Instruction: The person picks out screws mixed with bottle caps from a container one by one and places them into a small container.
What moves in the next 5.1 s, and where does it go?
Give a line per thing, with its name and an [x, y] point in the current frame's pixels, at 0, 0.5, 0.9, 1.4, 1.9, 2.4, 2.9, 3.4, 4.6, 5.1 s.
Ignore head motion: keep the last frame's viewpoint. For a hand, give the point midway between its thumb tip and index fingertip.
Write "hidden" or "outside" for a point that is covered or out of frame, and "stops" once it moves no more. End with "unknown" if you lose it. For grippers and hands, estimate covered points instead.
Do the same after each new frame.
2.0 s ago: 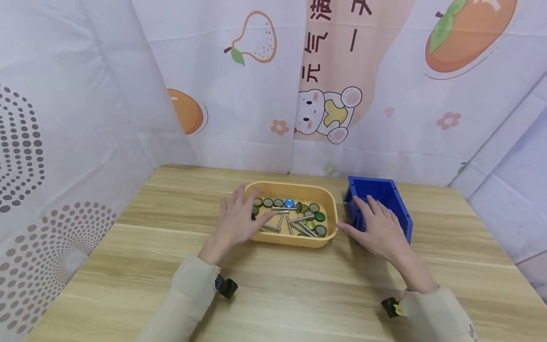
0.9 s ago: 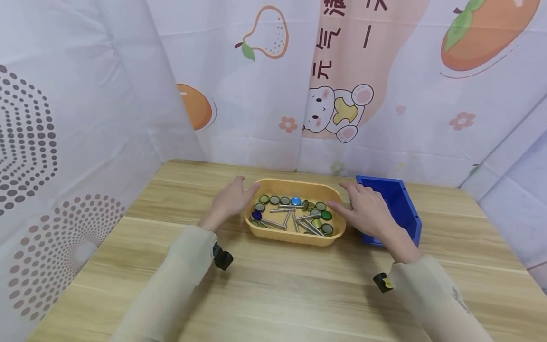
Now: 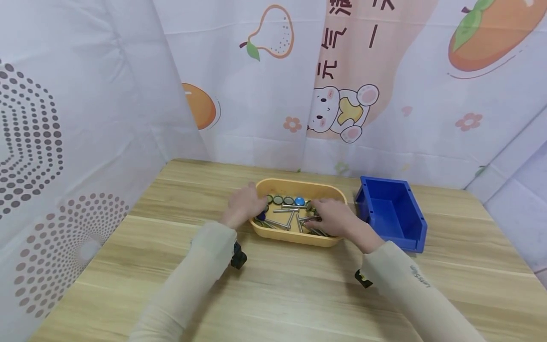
silver metal screw: [307, 219] [307, 219] [307, 219] [308, 220] [309, 221] [308, 221] [308, 216] [314, 198] [363, 181] [378, 190]
right hand: [313, 218] [313, 223] [311, 226] [314, 224] [317, 228] [316, 227] [317, 220] [324, 203] [373, 189] [388, 198]

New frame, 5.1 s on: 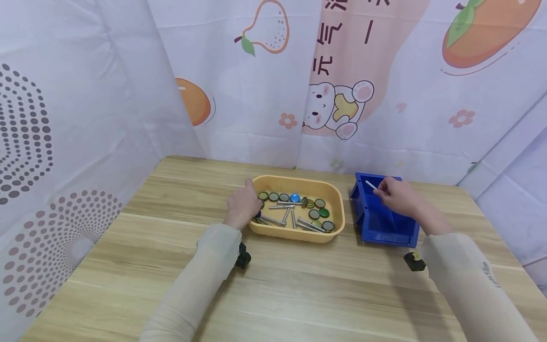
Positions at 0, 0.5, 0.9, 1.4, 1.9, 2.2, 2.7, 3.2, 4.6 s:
silver metal screw: [373, 186] [373, 192] [373, 220] stops
silver metal screw: [311, 225] [311, 225] [311, 225] [311, 225] [311, 225] [311, 225] [311, 225] [311, 225] [299, 216]
right hand: [383, 194] [384, 200] [384, 199] [375, 183] [349, 185] [333, 196] [320, 212] [313, 228] [305, 220]

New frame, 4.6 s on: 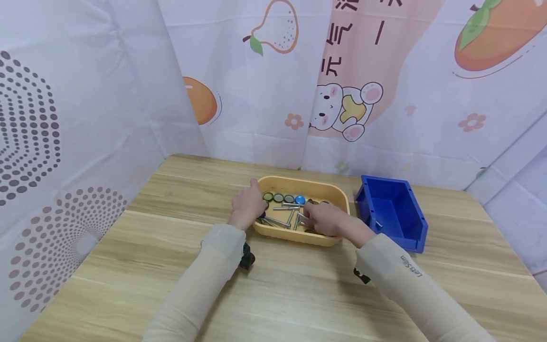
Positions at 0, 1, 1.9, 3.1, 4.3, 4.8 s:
silver metal screw: [304, 218] [307, 198] [335, 178] [381, 185] [380, 223] [380, 223]
right hand: [310, 221] [315, 205] [342, 185] [390, 192] [377, 186] [354, 186]

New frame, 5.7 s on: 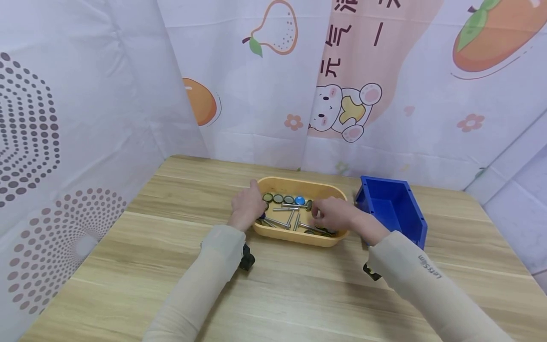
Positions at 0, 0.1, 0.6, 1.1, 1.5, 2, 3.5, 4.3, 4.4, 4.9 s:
silver metal screw: [312, 228] [312, 228] [305, 230] [311, 231] [308, 229] [308, 229] [312, 214] [316, 202] [316, 199] [329, 187]
right hand: [317, 222] [316, 226] [317, 234] [319, 234] [318, 234] [312, 234] [318, 222] [322, 211] [324, 208] [336, 196]

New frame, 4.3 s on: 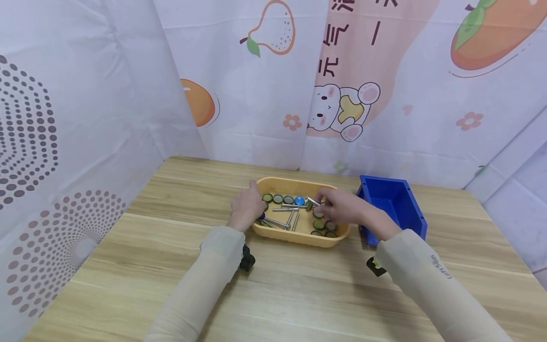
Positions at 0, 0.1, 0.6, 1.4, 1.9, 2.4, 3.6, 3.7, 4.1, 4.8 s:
silver metal screw: [315, 201] [315, 199] [328, 187] [356, 171] [373, 177] [383, 186] [382, 213] stops
right hand: [322, 211] [324, 207] [335, 195] [364, 179] [381, 184] [393, 192] [358, 189] [350, 190] [321, 189] [296, 207]

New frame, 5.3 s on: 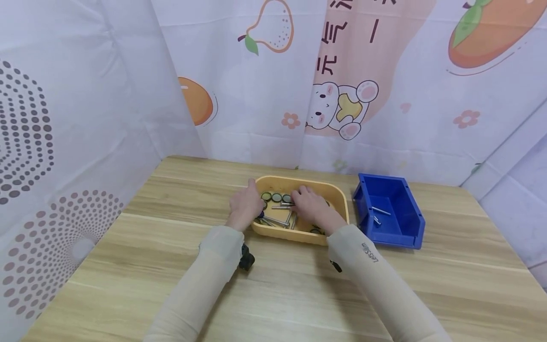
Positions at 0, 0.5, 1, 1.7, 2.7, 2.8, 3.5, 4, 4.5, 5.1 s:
silver metal screw: [289, 204] [292, 205] [295, 206] [295, 205] [299, 201] [299, 200] [307, 192] [321, 183] [344, 173] [374, 182]
right hand: [297, 208] [300, 209] [301, 212] [303, 213] [303, 209] [303, 208] [313, 199] [328, 191] [351, 182] [383, 190]

